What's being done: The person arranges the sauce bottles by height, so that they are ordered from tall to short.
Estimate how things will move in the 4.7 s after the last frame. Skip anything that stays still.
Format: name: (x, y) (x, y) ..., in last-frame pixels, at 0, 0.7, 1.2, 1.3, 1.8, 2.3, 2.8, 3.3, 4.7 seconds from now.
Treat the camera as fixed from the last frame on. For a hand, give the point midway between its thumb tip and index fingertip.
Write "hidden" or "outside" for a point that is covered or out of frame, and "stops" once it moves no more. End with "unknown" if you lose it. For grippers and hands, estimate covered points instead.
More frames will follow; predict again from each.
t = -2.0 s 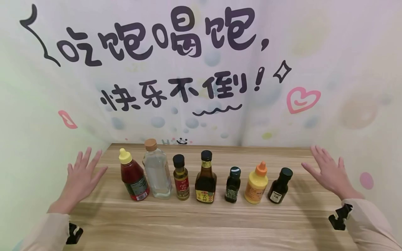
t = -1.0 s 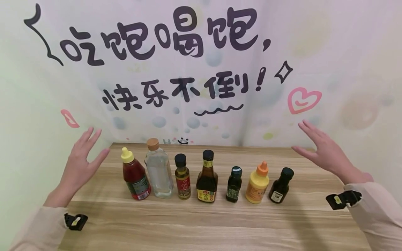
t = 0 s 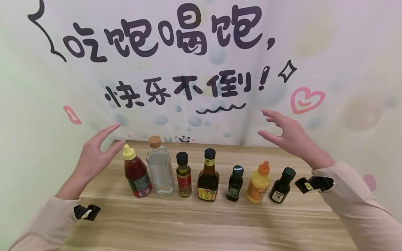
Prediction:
left hand: (122, 132) (135, 128) (138, 129) (138, 129) (138, 135) (136, 144) (136, 150) (137, 154) (137, 155)
right hand: (259, 122) (217, 118) (183, 120) (179, 118) (163, 120) (154, 130) (151, 141) stops

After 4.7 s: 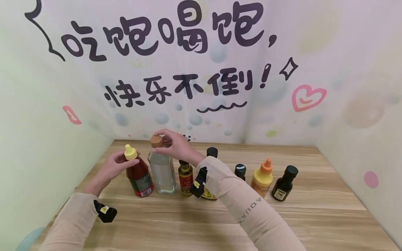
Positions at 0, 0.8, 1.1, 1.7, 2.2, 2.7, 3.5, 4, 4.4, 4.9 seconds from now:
clear bottle with brown cap: (162, 168) (162, 168) (162, 168) (162, 151) (162, 143) (161, 143) (163, 146) stops
right hand: (152, 144) (152, 144) (151, 144) (152, 127) (152, 119) (153, 121) (155, 124) (155, 123) (155, 121) (163, 112)

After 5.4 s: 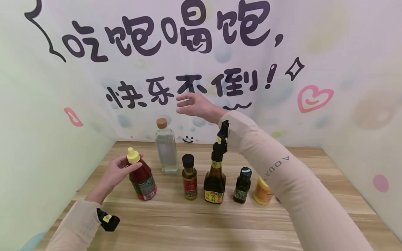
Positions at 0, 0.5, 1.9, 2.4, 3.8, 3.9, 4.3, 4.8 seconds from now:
right hand: (176, 105) (192, 111) (211, 152) (211, 156) stops

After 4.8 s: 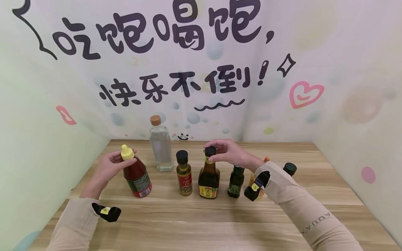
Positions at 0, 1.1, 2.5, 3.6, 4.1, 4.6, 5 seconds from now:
red sauce bottle with yellow cap: (136, 174) (144, 170) (169, 160) (187, 148) stops
left hand: (132, 155) (145, 151) (175, 142) (187, 134) (185, 132) stops

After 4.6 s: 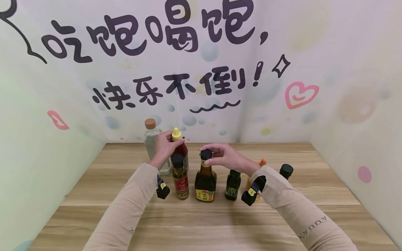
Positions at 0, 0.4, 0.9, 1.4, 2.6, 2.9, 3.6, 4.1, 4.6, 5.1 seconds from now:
left hand: (180, 135) (179, 134) (178, 134) (176, 131) (174, 132) (177, 140) (183, 157) stops

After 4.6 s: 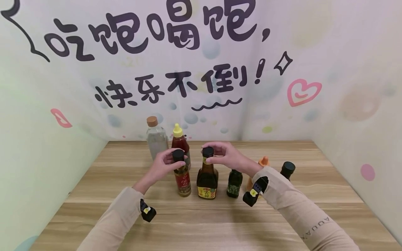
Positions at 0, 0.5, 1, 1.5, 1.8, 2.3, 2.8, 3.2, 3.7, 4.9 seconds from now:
dark soy sauce bottle with yellow label: (208, 176) (208, 176) (208, 176) (208, 176) (208, 173) (206, 164) (205, 157) (204, 154) (202, 154) (199, 153)
right hand: (203, 154) (203, 154) (202, 154) (203, 154) (203, 150) (202, 141) (200, 133) (200, 131) (197, 132) (195, 131)

